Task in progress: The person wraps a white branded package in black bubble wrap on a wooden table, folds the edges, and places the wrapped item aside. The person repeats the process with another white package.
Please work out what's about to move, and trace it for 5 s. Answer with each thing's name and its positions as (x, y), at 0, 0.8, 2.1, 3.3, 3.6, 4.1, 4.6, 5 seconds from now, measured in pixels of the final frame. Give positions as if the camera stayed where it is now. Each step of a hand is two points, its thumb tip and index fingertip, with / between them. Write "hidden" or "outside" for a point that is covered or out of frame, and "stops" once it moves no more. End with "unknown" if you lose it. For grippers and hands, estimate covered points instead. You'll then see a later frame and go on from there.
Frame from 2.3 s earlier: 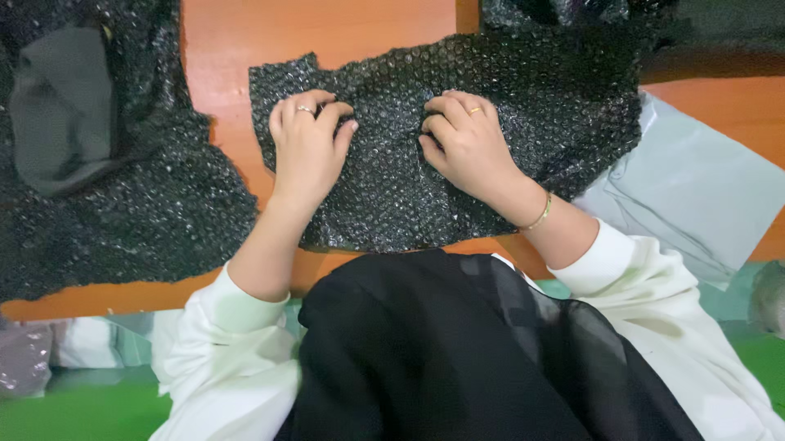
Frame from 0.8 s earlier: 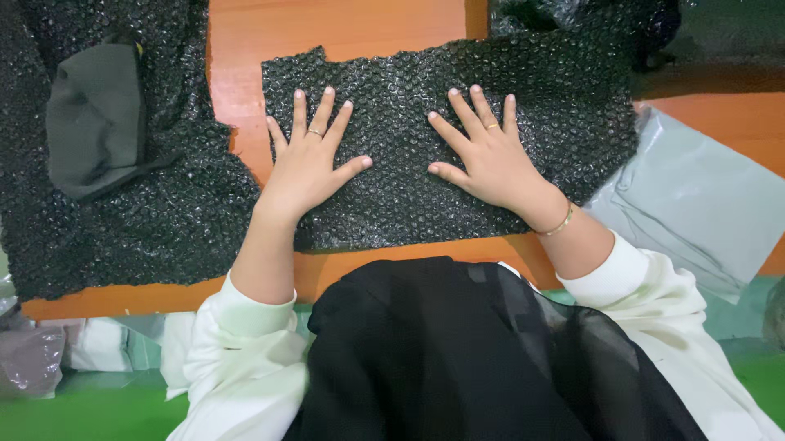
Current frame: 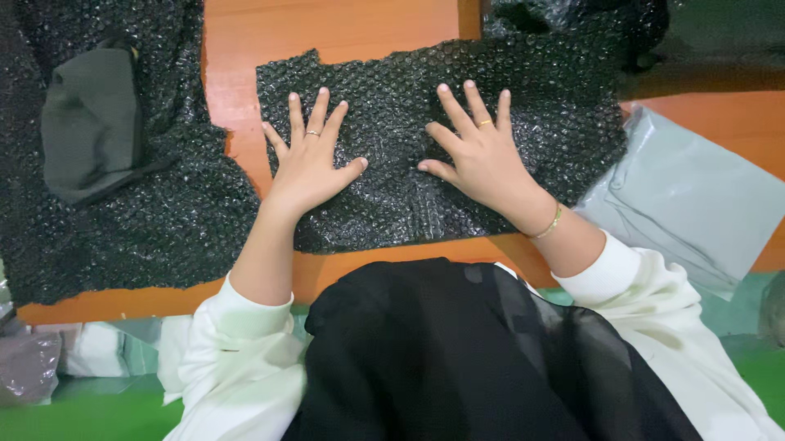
black bubble wrap strip with notched corner: (437, 141) (442, 142) (446, 140) (441, 135) (444, 136) (449, 140) (454, 144) (457, 142)
left hand: (363, 169)/(342, 106) (367, 168)/(344, 106) (359, 175)/(344, 105) (364, 167)/(346, 109) (362, 170)/(355, 162) (366, 177)/(359, 168) (375, 192)/(366, 177) (371, 176)/(366, 170)
right hand: (423, 171)/(434, 132) (427, 168)/(434, 131) (430, 175)/(441, 158) (434, 168)/(439, 161) (436, 165)/(439, 150) (440, 159)/(444, 156) (454, 155)/(449, 154) (451, 155)/(451, 153)

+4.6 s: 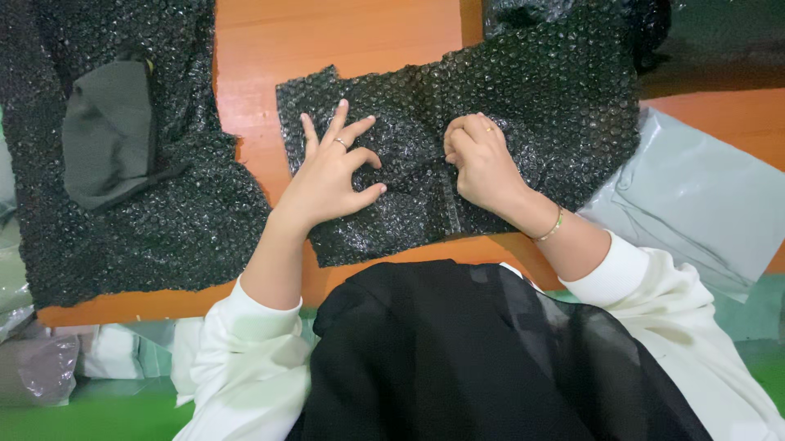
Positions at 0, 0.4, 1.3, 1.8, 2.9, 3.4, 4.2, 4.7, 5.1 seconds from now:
black bubble wrap strip with notched corner: (456, 143) (459, 141) (459, 138) (475, 122) (476, 126) (476, 123) (476, 119) (476, 156) (475, 149)
left hand: (379, 192)/(371, 177) (376, 176)/(370, 171) (361, 160)/(364, 161) (374, 163)/(348, 108) (367, 170)/(350, 114) (370, 168)/(354, 113) (354, 136)/(329, 106) (349, 143)/(333, 107) (346, 140)/(333, 104)
right hand: (456, 154)/(452, 154) (453, 155)/(453, 152) (447, 156)/(449, 152) (462, 140)/(460, 128) (410, 216)/(402, 170) (408, 213)/(401, 170) (416, 206)/(410, 177) (399, 175)/(396, 148) (398, 171)/(391, 143)

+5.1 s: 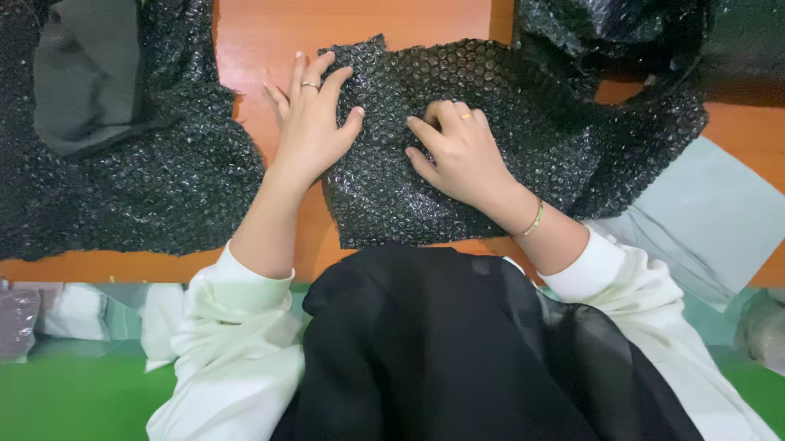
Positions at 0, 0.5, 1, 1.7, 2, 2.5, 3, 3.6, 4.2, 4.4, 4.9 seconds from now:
left hand: (357, 114)/(347, 73) (353, 117)/(346, 73) (358, 117)/(346, 73) (361, 116)/(348, 74) (362, 117)/(349, 74) (366, 118)/(347, 74) (363, 114)/(347, 73) (366, 112)/(348, 73) (360, 101)/(341, 63) (434, 161)/(439, 107) (389, 131)/(388, 75)
right hand: (412, 153)/(410, 122) (391, 140)/(388, 120) (392, 138)/(389, 116) (394, 138)/(388, 115) (396, 137)/(388, 115) (393, 142)/(389, 124) (395, 143)/(388, 126) (396, 144)/(388, 126) (387, 156)/(383, 111) (396, 159)/(385, 103) (398, 157)/(389, 109)

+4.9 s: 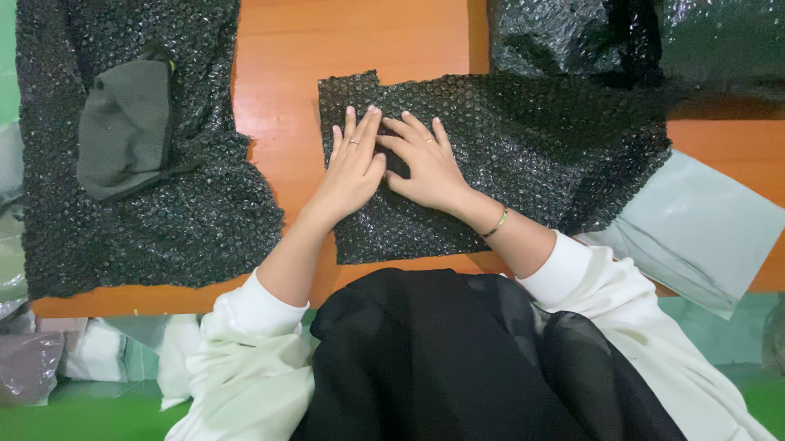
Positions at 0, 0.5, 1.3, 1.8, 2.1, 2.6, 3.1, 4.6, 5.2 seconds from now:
left hand: (380, 157)/(376, 110) (371, 173)/(375, 110) (375, 167)/(372, 109) (372, 167)/(372, 110) (371, 166)/(372, 110) (371, 168)/(373, 110) (381, 162)/(372, 111) (386, 157)/(373, 110) (384, 155)/(375, 109)
right hand: (389, 179)/(378, 138) (387, 176)/(383, 139) (386, 168)/(381, 127) (386, 169)/(383, 129) (387, 169)/(384, 131) (388, 167)/(386, 135) (392, 164)/(384, 134) (397, 158)/(387, 131) (396, 155)/(388, 129)

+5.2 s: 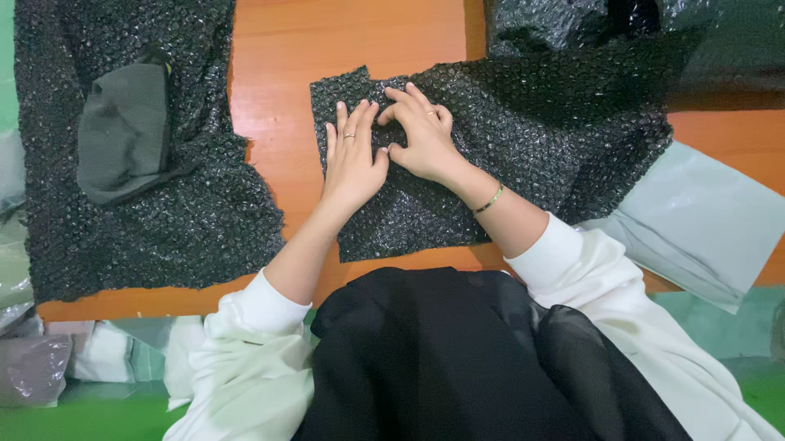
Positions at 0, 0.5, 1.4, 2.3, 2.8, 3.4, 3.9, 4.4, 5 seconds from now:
left hand: (382, 152)/(372, 106) (376, 150)/(363, 101) (376, 147)/(367, 103) (378, 144)/(381, 127) (386, 152)/(380, 134) (388, 147)/(383, 140) (385, 149)/(380, 143) (382, 153)/(375, 148) (381, 154)/(375, 152)
right hand: (394, 152)/(385, 126) (392, 152)/(385, 130) (391, 146)/(389, 130) (393, 146)/(392, 140) (394, 146)/(394, 138) (397, 141)/(400, 138) (394, 141)/(395, 123) (402, 139)/(406, 118) (399, 140)/(402, 127)

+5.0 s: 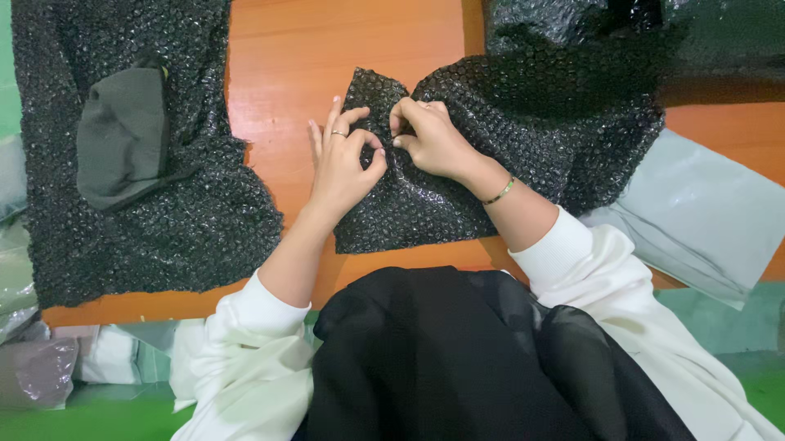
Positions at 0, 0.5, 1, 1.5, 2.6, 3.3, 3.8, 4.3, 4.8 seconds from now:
right hand: (396, 141)/(399, 127) (401, 136)/(401, 128) (409, 139)/(400, 138) (403, 138)/(398, 125) (410, 127)/(393, 123) (407, 130)/(394, 125) (404, 137)/(395, 136) stops

